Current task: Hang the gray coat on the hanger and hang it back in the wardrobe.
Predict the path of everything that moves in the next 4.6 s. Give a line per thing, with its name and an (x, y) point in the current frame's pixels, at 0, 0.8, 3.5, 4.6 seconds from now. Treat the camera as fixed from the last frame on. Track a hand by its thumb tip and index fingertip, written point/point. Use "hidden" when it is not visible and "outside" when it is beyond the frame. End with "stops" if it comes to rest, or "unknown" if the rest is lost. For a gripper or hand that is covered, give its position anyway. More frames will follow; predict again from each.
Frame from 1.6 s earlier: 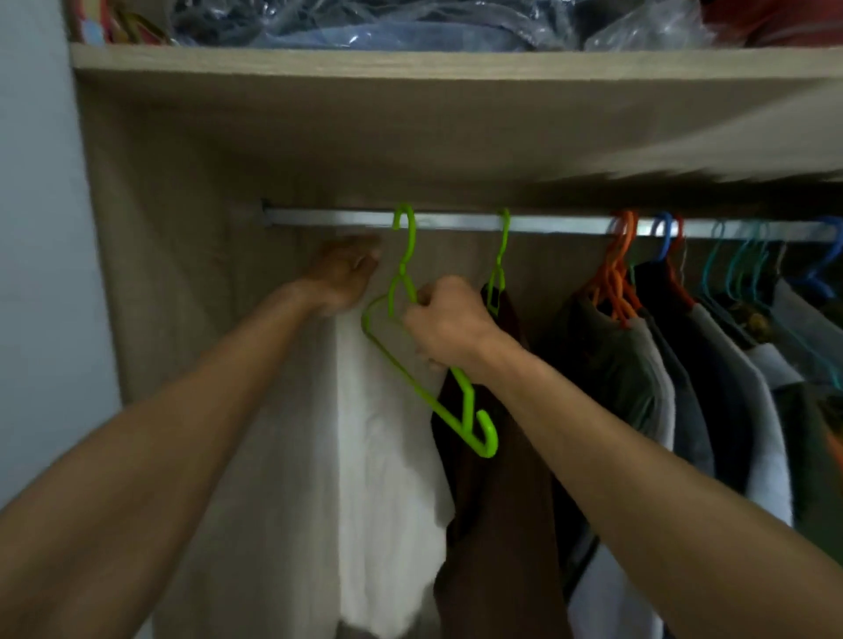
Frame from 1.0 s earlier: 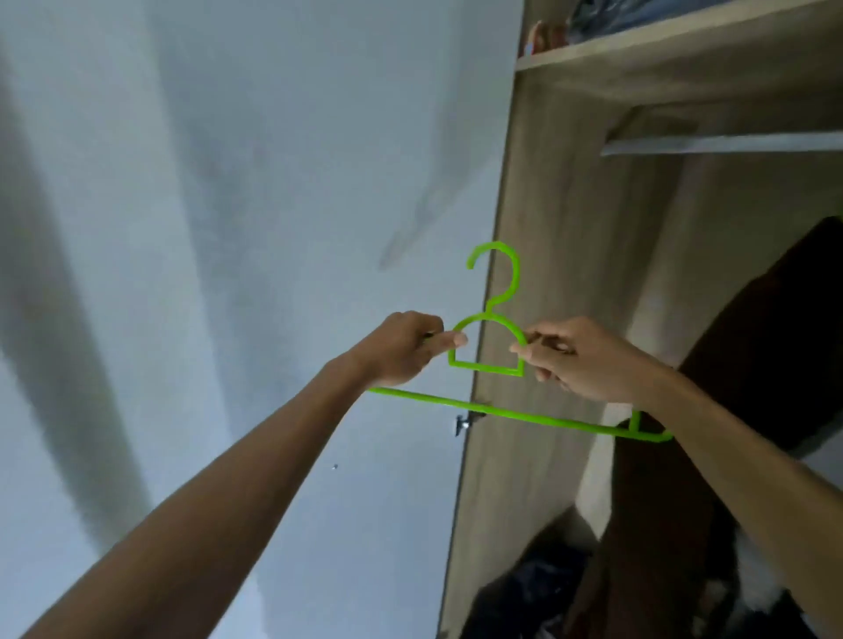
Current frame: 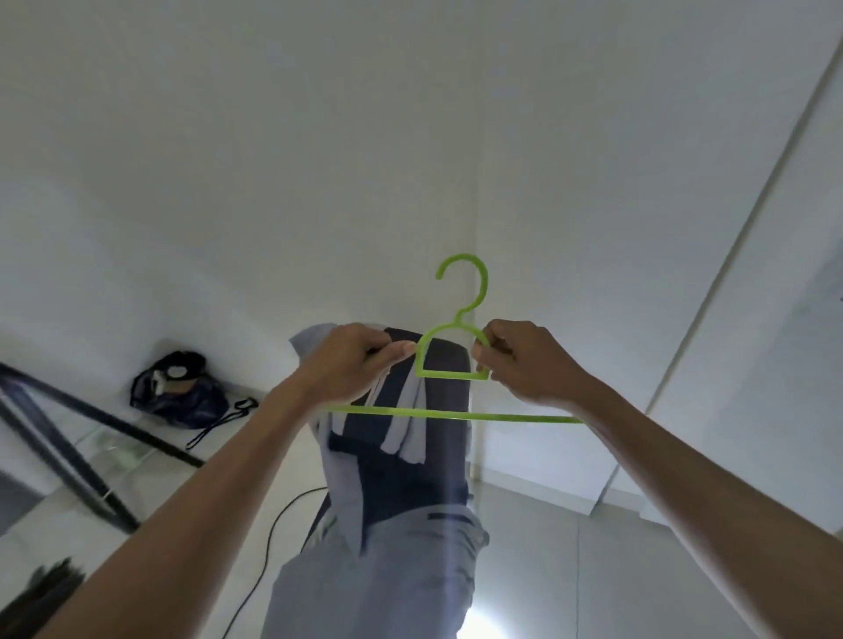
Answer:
green plastic hanger: (453, 375) (385, 361) (297, 365) (252, 225)
gray coat with navy stripe: (389, 494) (389, 494) (313, 384) (310, 358)
left hand: (412, 342)/(371, 371) (334, 334)/(322, 370) (221, 222)/(225, 244) (187, 286)/(197, 296)
right hand: (475, 347)/(486, 364) (391, 323)/(398, 334) (287, 308)/(280, 291) (222, 178)/(235, 213)

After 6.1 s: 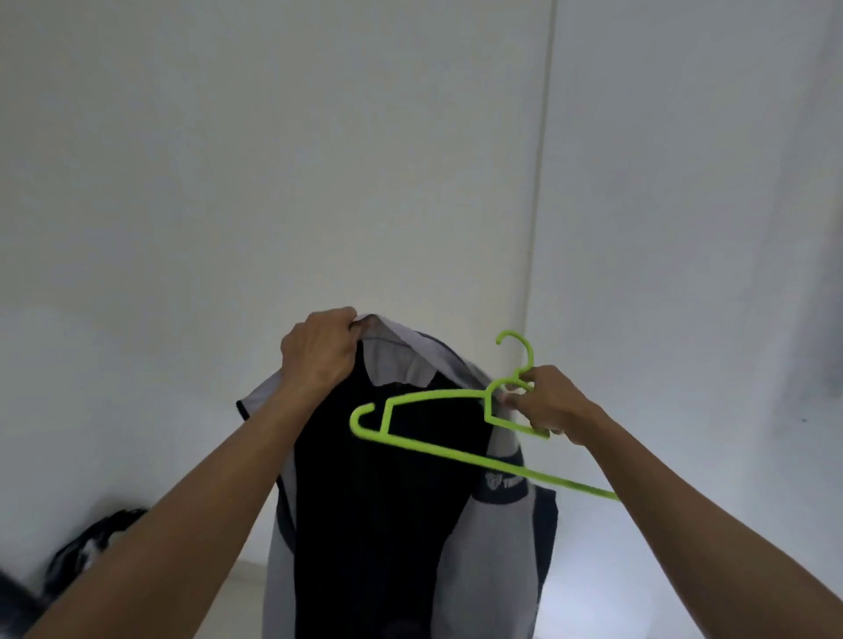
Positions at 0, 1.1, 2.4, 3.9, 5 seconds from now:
green plastic hanger: (511, 427) (426, 407) (376, 378) (349, 365) (325, 366)
gray coat with navy stripe: (402, 494) (332, 528) (341, 483) (330, 481) (342, 468)
left hand: (360, 312)/(342, 338) (346, 343)/(305, 361) (327, 366)/(317, 323) (321, 329)/(293, 332) (296, 347)/(275, 346)
right hand: (494, 392)/(511, 390) (406, 350)/(415, 375) (350, 332)/(363, 351) (394, 384)/(381, 343) (462, 310)/(476, 328)

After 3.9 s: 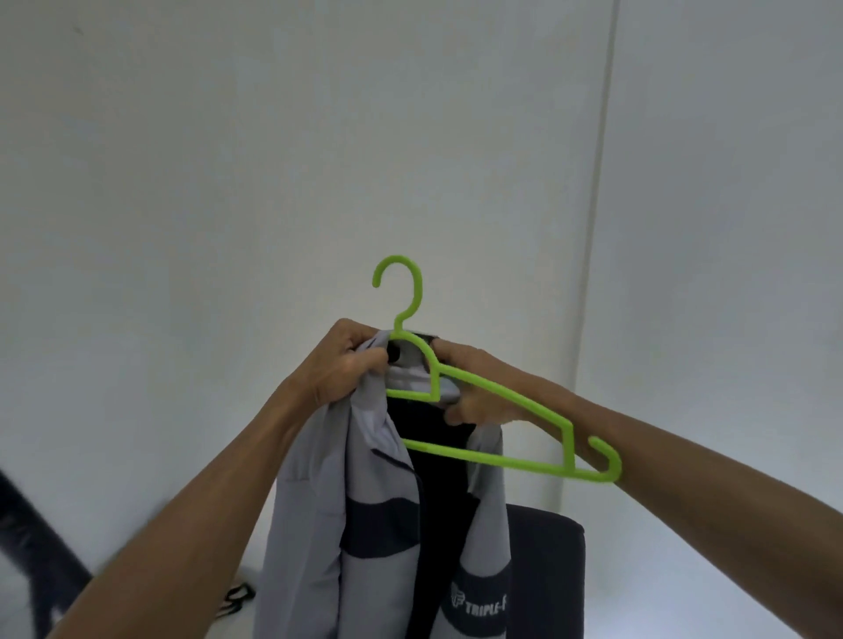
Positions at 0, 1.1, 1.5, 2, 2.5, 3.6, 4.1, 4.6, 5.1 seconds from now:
green plastic hanger: (411, 395) (384, 394) (421, 380) (452, 377) (444, 371) (495, 388) (486, 374) (485, 356) (516, 346)
gray coat with navy stripe: (389, 507) (399, 495) (428, 488) (466, 497) (454, 487) (463, 505) (456, 483) (475, 483) (511, 475)
left hand: (387, 360)/(362, 362) (360, 375)/(341, 373) (406, 349)/(386, 355) (440, 340)/(414, 364) (396, 324)/(390, 319) (395, 344)/(371, 364) (334, 324)/(320, 371) (362, 376)/(348, 388) (388, 373)/(380, 386)
right hand: (450, 416)/(438, 375) (519, 346)/(533, 364) (454, 298)/(468, 327) (440, 269)/(443, 268) (450, 258)/(448, 265) (458, 245)/(477, 258) (473, 245)/(484, 244) (479, 224)/(488, 218) (511, 211)/(520, 205)

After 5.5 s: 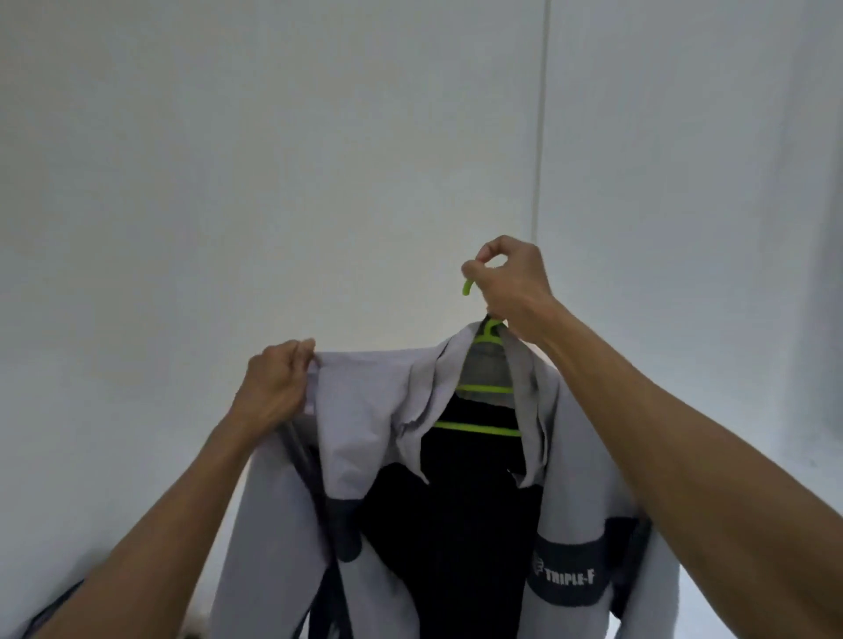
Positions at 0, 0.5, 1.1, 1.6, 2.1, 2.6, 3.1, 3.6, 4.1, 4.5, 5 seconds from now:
green plastic hanger: (486, 387) (416, 396) (342, 376) (342, 383) (342, 387) (365, 392) (399, 372) (400, 371) (413, 366) (380, 357) (393, 370)
gray coat with navy stripe: (454, 501) (417, 517) (343, 495) (344, 506) (336, 510) (361, 512) (386, 501) (397, 499) (401, 495) (367, 503) (367, 502)
left hand: (306, 341)/(303, 374) (371, 367)/(355, 384) (309, 334)/(269, 367) (310, 343)/(276, 378) (310, 344)/(280, 381) (328, 340)/(294, 381) (314, 356)/(300, 382) (376, 385)/(357, 407) (339, 348)/(322, 370) (307, 342)/(297, 360) (333, 349)/(321, 366)
right hand: (470, 268)/(478, 265) (383, 269)/(396, 268) (500, 418)/(470, 388) (351, 381)/(383, 363) (369, 368)/(378, 393) (368, 271)/(366, 288) (397, 280)/(394, 303) (402, 275)/(397, 296) (413, 280)/(409, 287) (449, 378)/(482, 367) (399, 348)/(431, 363)

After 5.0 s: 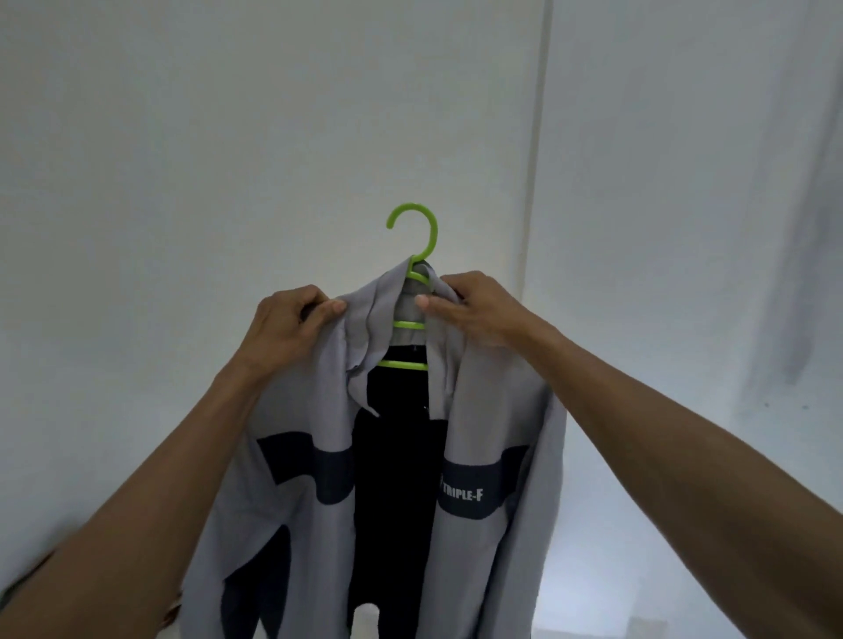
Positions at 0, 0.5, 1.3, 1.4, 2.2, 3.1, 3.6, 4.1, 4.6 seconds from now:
green plastic hanger: (410, 324) (426, 295) (437, 309) (439, 309) (466, 311) (784, 343) outside outside outside
gray coat with navy stripe: (389, 461) (422, 445) (437, 461) (438, 462) (445, 451) (725, 473) outside outside outside
left hand: (342, 302)/(328, 321) (443, 353)/(426, 378) (446, 401)/(428, 394) (458, 408)/(429, 384) (412, 290)/(384, 308) (715, 317)/(699, 334) outside outside outside
right hand: (417, 300)/(451, 316) (435, 266)/(472, 281) (445, 279)/(491, 284) (443, 277)/(491, 283) (516, 285)/(511, 300) outside outside outside outside

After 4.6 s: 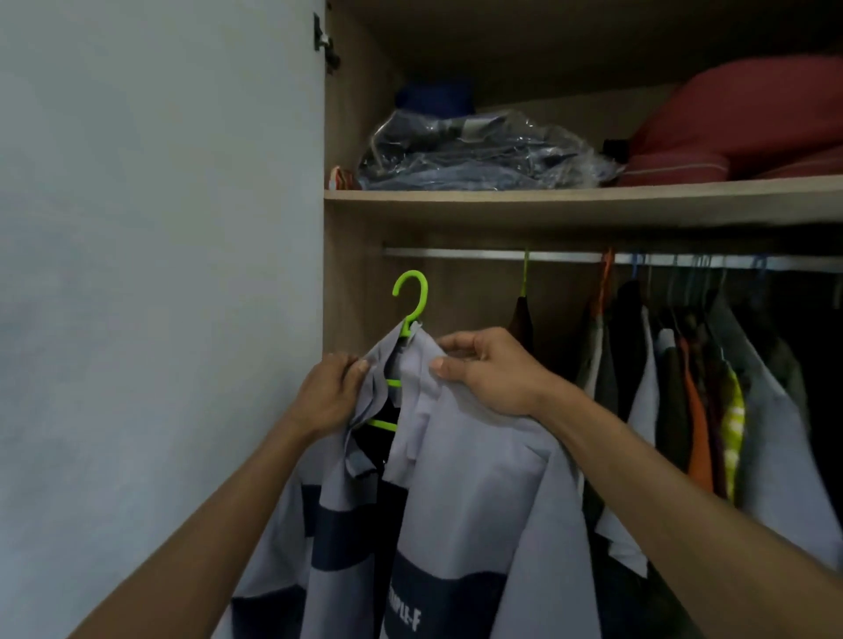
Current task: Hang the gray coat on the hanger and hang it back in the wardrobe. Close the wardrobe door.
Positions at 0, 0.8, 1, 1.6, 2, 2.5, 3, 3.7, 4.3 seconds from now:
green plastic hanger: (395, 381) (452, 273) (470, 265) stops
gray coat with navy stripe: (421, 507) (441, 367) (446, 356) (444, 361) (453, 369) (445, 399) stops
white wardrobe door: (165, 303) (165, 303) (165, 303) (165, 303) (165, 303) (165, 303) (165, 303) (165, 303) (169, 326)
left hand: (364, 358)/(353, 387) (420, 282)/(418, 281) (434, 257)/(431, 243) (445, 255)/(446, 247) (445, 255)/(446, 249) (443, 269)/(444, 249) (382, 312)/(377, 296) (2, 400)/outside (224, 456)/(199, 405)
right hand: (433, 362)/(425, 355) (445, 278)/(448, 296) (456, 261)/(459, 279) (455, 275)/(461, 283) (455, 289)/(464, 296) (454, 294)/(463, 288) (413, 317)/(410, 307) (51, 303)/outside (94, 240)/(100, 192)

